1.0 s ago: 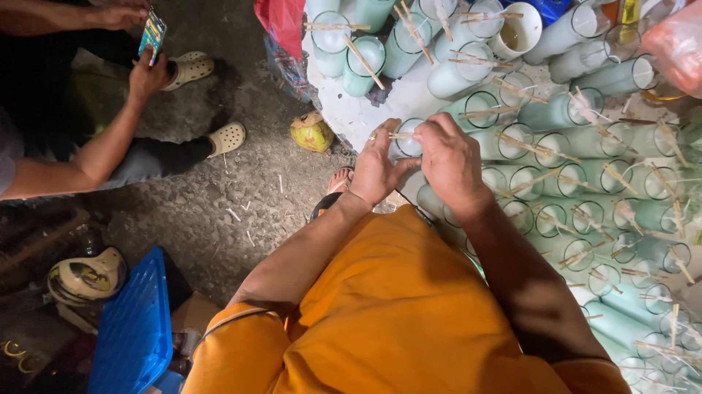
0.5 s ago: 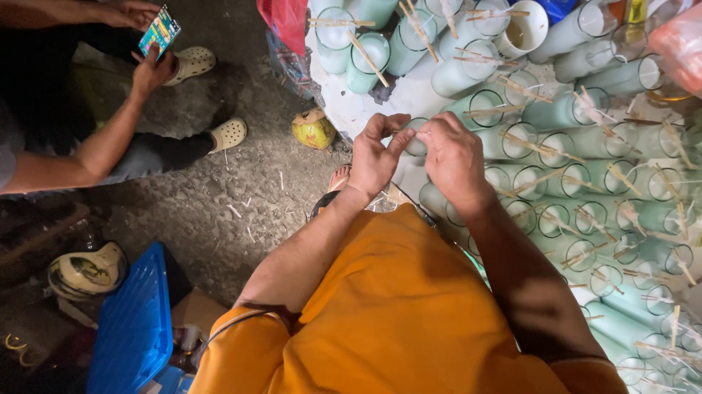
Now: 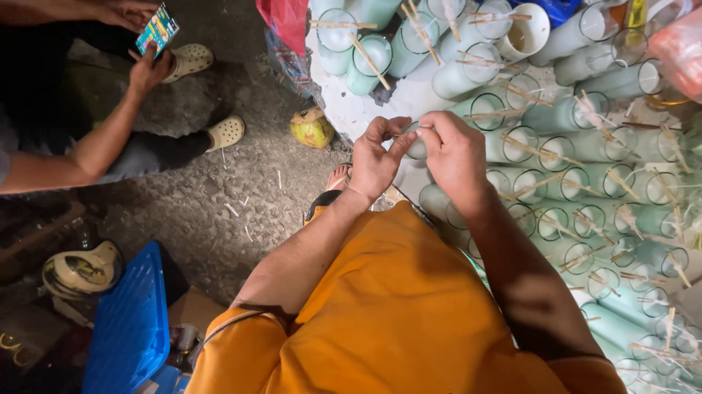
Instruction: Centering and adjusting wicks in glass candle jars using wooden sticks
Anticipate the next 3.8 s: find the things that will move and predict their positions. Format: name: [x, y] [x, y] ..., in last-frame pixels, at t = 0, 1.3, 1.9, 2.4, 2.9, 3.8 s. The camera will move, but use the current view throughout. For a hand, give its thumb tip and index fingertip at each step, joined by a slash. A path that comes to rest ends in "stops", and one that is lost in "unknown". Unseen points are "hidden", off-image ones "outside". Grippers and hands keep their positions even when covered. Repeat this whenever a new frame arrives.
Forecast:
thin wooden wick-holder stick: [412, 129] [426, 159] [439, 174] stops
thin wooden wick-holder stick: [495, 114] [495, 114] [477, 129] [471, 135] [471, 131] [468, 124]
left hand: [414, 135]/[400, 135] [426, 164]/[409, 158] [430, 168]/[419, 165] [464, 133]/[463, 123] [461, 128]/[465, 121] [459, 128]/[461, 122]
right hand: [416, 128]/[421, 124] [472, 135]/[471, 125] [469, 146]/[477, 151] [477, 139]/[479, 130] [481, 132]/[481, 133] [481, 127]/[480, 119]

